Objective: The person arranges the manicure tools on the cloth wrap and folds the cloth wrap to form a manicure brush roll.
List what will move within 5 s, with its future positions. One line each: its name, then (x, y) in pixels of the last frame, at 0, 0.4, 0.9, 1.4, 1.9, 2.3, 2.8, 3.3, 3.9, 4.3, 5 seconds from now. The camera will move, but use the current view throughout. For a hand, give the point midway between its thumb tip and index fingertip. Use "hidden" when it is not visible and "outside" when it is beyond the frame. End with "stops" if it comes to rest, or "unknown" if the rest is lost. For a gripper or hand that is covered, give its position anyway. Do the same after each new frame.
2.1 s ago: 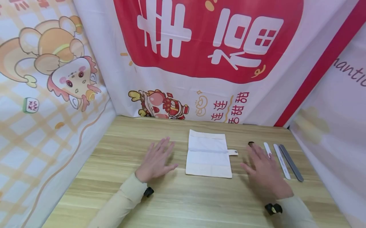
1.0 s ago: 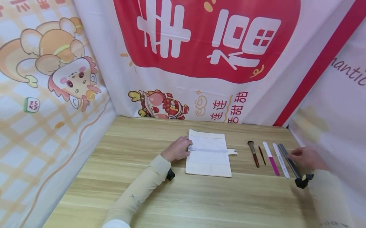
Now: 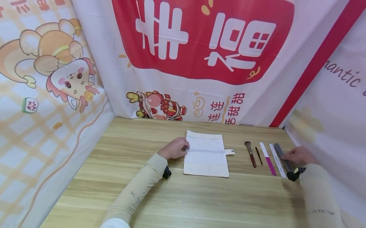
gray nail file: (284, 159) (281, 154) (249, 143) (211, 137) (197, 127) (195, 131) (194, 138) (192, 144) (193, 145) stops
left hand: (185, 151) (185, 150) (185, 150) (185, 150) (186, 149) (186, 148) (186, 147) (186, 146) (185, 161) stops
right hand: (281, 158) (275, 150) (243, 139) (207, 133) (195, 124) (193, 128) (192, 135) (190, 140) stops

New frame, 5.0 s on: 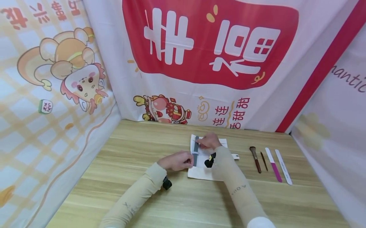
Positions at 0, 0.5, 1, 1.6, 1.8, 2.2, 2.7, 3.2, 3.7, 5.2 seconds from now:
gray nail file: (196, 151) (196, 155) (195, 156) (194, 159) stops
pink and white nail file: (273, 164) (273, 164) (273, 164) (273, 164) (273, 164) (273, 164) (273, 164) (272, 162) (266, 150) (203, 140)
left hand: (189, 166) (189, 166) (189, 166) (191, 159) (194, 153) (196, 150) (197, 152) stops
right hand: (195, 143) (194, 146) (193, 147) (202, 145) (220, 144) (261, 149) (269, 160) (269, 160) (262, 146) (201, 136)

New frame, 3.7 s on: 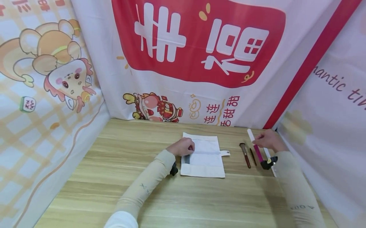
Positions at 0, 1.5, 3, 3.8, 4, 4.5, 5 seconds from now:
pink and white nail file: (256, 146) (195, 137) (195, 151) (196, 154) (196, 154) (196, 156) (196, 158)
right hand: (251, 142) (193, 134) (194, 142) (195, 146) (195, 146) (196, 147) (237, 142)

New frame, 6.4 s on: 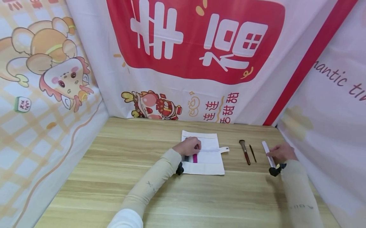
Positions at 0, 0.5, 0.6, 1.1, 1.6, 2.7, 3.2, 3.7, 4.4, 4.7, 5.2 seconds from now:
white nail file: (269, 155) (256, 146) (251, 144) (220, 133) (206, 131) (203, 145) (202, 148) (202, 148) (202, 147) (202, 150) (202, 151)
right hand: (266, 154) (252, 142) (246, 140) (217, 130) (204, 128) (201, 141) stops

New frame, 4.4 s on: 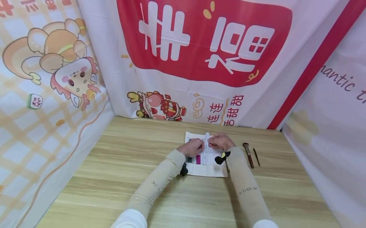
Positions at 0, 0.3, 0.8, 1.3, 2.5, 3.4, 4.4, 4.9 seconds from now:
white nail file: (206, 148) (206, 152) (205, 153) (205, 154) (205, 159) stops
thin brown manicure stick: (257, 157) (257, 157) (257, 157) (257, 157) (257, 157) (255, 156) (229, 140) (212, 140)
right hand: (205, 141) (205, 144) (204, 141) (204, 144) (256, 149) (252, 154) (224, 135) (209, 136)

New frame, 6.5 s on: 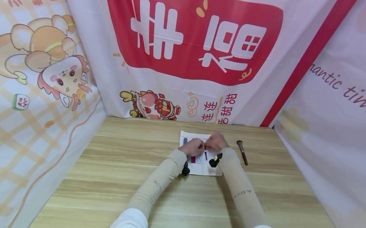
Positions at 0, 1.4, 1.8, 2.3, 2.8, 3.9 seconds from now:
brown-handled brush: (242, 153) (242, 153) (242, 152) (236, 143) (215, 135) (210, 145)
right hand: (202, 144) (240, 149) (238, 151) (233, 141) (213, 132) (208, 143)

